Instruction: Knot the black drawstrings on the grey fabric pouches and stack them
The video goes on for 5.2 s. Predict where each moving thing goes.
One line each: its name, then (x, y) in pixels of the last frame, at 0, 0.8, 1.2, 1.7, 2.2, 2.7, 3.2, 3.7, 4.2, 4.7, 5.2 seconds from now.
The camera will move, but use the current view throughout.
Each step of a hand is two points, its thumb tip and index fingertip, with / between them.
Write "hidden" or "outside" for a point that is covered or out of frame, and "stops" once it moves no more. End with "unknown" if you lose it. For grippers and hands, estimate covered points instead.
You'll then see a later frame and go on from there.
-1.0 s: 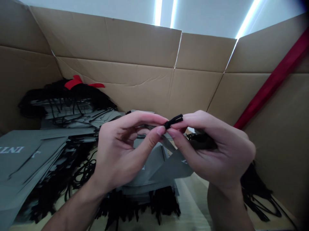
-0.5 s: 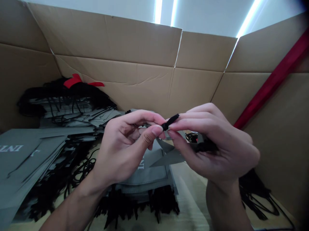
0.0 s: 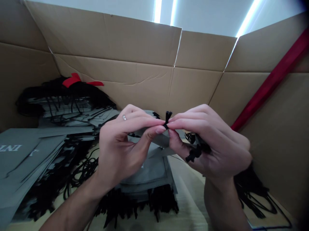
grey fabric pouch with black drawstring: (152, 144) (150, 163) (147, 173) (145, 179) (148, 168) (144, 172) (157, 168) (164, 188) (174, 216) (160, 203) (148, 221)
grey fabric pouch with white logo: (171, 151) (171, 159) (169, 166) (169, 174) (172, 162) (171, 164) (181, 158) (193, 183) (211, 219) (192, 204) (185, 212)
left hand: (167, 129)/(170, 128) (156, 144)/(167, 147) (157, 146)/(167, 148) (156, 150)/(165, 149) (157, 145)/(159, 151) (160, 141)/(164, 149) (174, 140)/(181, 149) unknown
right hand: (173, 125)/(170, 132) (170, 134)/(166, 140) (166, 140)/(166, 146) (171, 144)/(168, 145) (169, 135)/(167, 138) (170, 138)/(169, 143) (187, 132)/(188, 138) unknown

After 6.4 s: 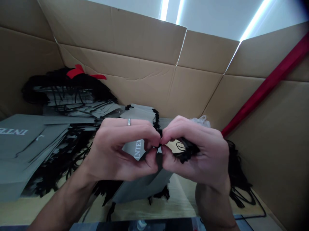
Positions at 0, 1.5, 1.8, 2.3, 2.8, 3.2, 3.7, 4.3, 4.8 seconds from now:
grey fabric pouch with black drawstring: (139, 183) (150, 166) (150, 164) (152, 164) (153, 165) stops
grey fabric pouch with white logo: (163, 178) (171, 164) (170, 164) (167, 166) (168, 166) (170, 165) (174, 168) (178, 174) (177, 176)
left hand: (156, 147)/(159, 154) (160, 136)/(167, 132) (154, 130)/(154, 134) (163, 133)/(159, 141) (165, 136)/(158, 142) (163, 136)/(160, 143) (158, 136)/(158, 136) (157, 139)/(168, 140) (161, 145)/(166, 145)
right hand: (168, 146)/(163, 149) (170, 135)/(170, 134) (171, 130)/(169, 132) (163, 129)/(162, 137) (162, 131)/(161, 139) (163, 130)/(168, 140) (171, 136)/(171, 136) (170, 138)/(170, 135) (169, 141)/(170, 139)

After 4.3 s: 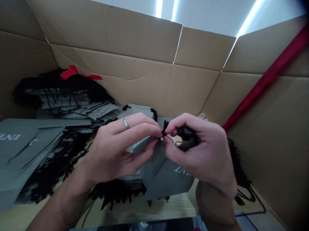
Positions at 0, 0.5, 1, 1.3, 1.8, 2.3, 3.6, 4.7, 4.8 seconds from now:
grey fabric pouch with black drawstring: (152, 168) (151, 169) (151, 172) (151, 176) (148, 176) (151, 169) (151, 170) (148, 175) (146, 178)
grey fabric pouch with white logo: (175, 176) (174, 178) (174, 177) (171, 178) (168, 181) (174, 176) (178, 175) (166, 178) (167, 181)
left hand: (153, 140)/(164, 141) (157, 146)/(162, 146) (154, 144)/(158, 146) (156, 143)/(157, 144) (152, 145)/(152, 152) (153, 144)/(158, 143) (154, 143)/(159, 143) (152, 145)/(153, 149) (151, 147)/(152, 149)
right hand: (167, 138)/(167, 136) (165, 142)/(166, 140) (164, 140)/(165, 139) (158, 141)/(161, 143) (166, 146)/(163, 151) (170, 141)/(169, 140) (168, 139)/(167, 138) (163, 143)/(161, 147) (163, 145)/(162, 147)

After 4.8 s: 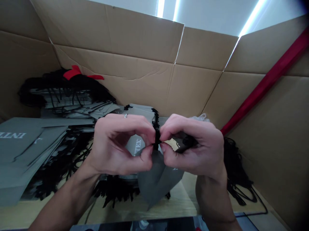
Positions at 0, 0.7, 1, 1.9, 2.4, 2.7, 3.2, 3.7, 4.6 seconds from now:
grey fabric pouch with black drawstring: (149, 176) (152, 167) (151, 167) (152, 169) (151, 171) (148, 175) (147, 166) (144, 161) (146, 167)
grey fabric pouch with white logo: (169, 180) (177, 174) (176, 174) (177, 173) (174, 174) (171, 178) (166, 169) (165, 163) (175, 177)
left hand: (153, 146)/(155, 148) (157, 140)/(165, 136) (158, 139)/(166, 137) (158, 142)/(160, 144) (156, 138)/(160, 143) (155, 143)/(157, 145) (157, 140)/(161, 143) (163, 140)/(166, 122) (159, 136)/(163, 131)
right hand: (165, 144)/(164, 146) (170, 137)/(171, 137) (169, 138)/(169, 138) (170, 137)/(168, 136) (167, 139)/(165, 140) (166, 143)/(166, 143) (167, 136)/(165, 142) (169, 129)/(168, 135) (164, 132)/(167, 132)

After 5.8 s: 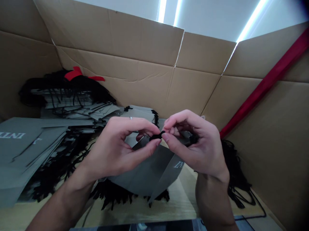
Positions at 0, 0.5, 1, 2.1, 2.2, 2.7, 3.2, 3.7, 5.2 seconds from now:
grey fabric pouch with black drawstring: (141, 173) (140, 174) (142, 171) (141, 188) (133, 183) (142, 173) (142, 172) (141, 180) (145, 183)
grey fabric pouch with white logo: (170, 173) (170, 173) (173, 166) (182, 189) (175, 183) (174, 169) (169, 171) (170, 175) (179, 182)
left hand: (159, 142)/(161, 141) (158, 141)/(159, 141) (159, 140)/(163, 142) (158, 156)/(152, 164) (155, 146)/(151, 155) (159, 146)/(164, 139) (155, 144)/(160, 140) (153, 149)/(155, 156) unknown
right hand: (163, 136)/(166, 132) (163, 137)/(164, 131) (165, 131)/(168, 131) (154, 169)/(159, 153) (155, 162)/(156, 143) (161, 140)/(170, 130) (167, 140)/(164, 140) (164, 144)/(161, 146) (157, 162)/(165, 148)

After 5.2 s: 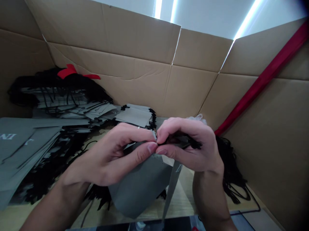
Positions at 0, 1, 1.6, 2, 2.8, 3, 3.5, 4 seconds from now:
grey fabric pouch with black drawstring: (138, 183) (127, 193) (133, 185) (135, 185) (131, 195) (133, 199) (122, 196) (131, 195)
grey fabric pouch with white logo: (173, 181) (176, 180) (178, 185) (179, 177) (171, 178) (167, 178) (174, 185) (178, 184)
right hand: (151, 162)/(159, 147) (152, 139)/(156, 135) (149, 140)/(155, 137) (151, 138)/(158, 136) (149, 166)/(152, 147) (154, 165)/(156, 142) (148, 156)/(153, 128) (152, 144)/(162, 141)

